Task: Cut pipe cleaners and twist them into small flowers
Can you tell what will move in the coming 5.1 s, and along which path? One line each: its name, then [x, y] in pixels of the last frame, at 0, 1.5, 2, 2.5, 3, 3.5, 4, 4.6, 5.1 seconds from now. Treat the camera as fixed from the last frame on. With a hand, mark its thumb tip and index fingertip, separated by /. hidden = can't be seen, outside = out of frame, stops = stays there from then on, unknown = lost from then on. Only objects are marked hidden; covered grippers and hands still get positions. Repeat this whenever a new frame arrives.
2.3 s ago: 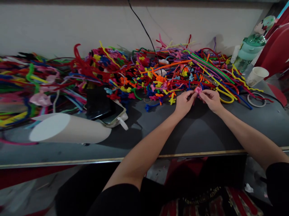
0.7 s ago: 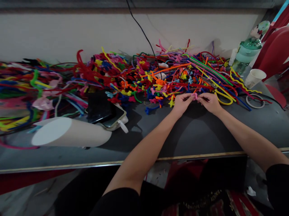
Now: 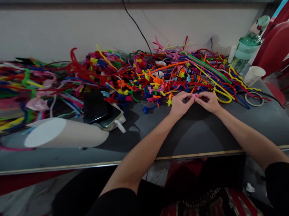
left hand: [196, 96]/[195, 97] [197, 98]/[195, 101] [196, 95]/[197, 94] [197, 96]/[196, 96] [198, 98]/[197, 100] [193, 98]/[195, 96] [194, 96]/[195, 96] [194, 95]/[196, 91] [194, 96]/[193, 96]
right hand: [195, 99]/[196, 101] [195, 96]/[194, 98] [196, 93]/[195, 93] [197, 95]/[195, 94] [197, 99]/[196, 96] [193, 99]/[194, 97] [195, 99]/[192, 95] [194, 96]/[193, 92] [196, 97]/[190, 92]

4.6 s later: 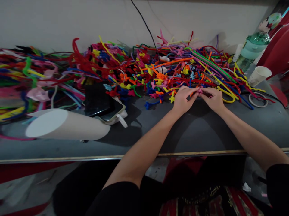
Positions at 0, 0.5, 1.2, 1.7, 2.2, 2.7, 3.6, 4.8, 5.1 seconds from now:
left hand: [198, 93]/[200, 89] [198, 94]/[197, 94] [195, 96]/[195, 98] [196, 90]/[195, 93] [198, 92]/[197, 94] stops

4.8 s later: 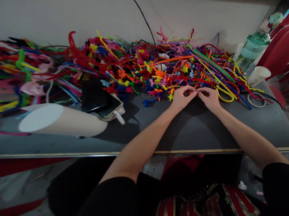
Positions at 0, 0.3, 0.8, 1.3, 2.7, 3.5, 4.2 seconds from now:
right hand: [196, 92]/[195, 92] [197, 91]/[196, 86] [195, 91]/[195, 95] [196, 92]/[195, 92] stops

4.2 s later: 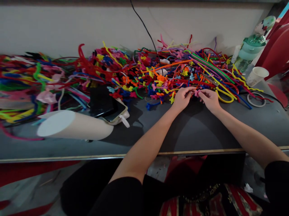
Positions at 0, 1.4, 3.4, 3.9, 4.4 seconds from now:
small pink pipe cleaner flower: [197, 93] [208, 96] stops
left hand: [193, 91]/[196, 89] [203, 107]/[202, 101] unknown
right hand: [198, 92]/[196, 93] [210, 88]/[208, 83] [199, 95]/[197, 89] [209, 86]/[204, 81] unknown

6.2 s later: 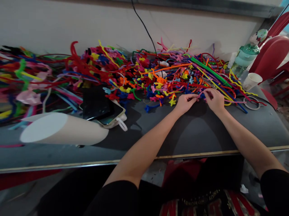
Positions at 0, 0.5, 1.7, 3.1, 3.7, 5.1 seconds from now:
long pink pipe cleaner: [201, 94] [199, 95] [201, 102] [195, 99] [195, 97] [195, 95]
left hand: [196, 98]/[199, 96] [200, 99]/[201, 95] [198, 102]/[200, 101] [193, 100]/[188, 107] [196, 95]/[195, 98] [196, 94]/[196, 97]
right hand: [204, 92]/[203, 91] [201, 97]/[199, 98] [201, 104]/[202, 105] [194, 104]/[195, 107] [197, 99]/[195, 100] [196, 95]/[192, 95]

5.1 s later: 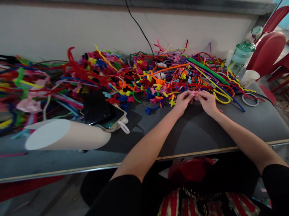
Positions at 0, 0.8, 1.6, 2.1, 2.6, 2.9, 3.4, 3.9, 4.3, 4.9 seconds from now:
right hand: [195, 94]/[192, 95] [198, 94]/[198, 99] [196, 94]/[196, 98] [195, 94]/[194, 98] [195, 94]/[195, 99] [196, 94]/[196, 99] [194, 94]/[193, 99] [195, 94]/[194, 98] [195, 93]/[195, 97] [193, 96]/[192, 99]

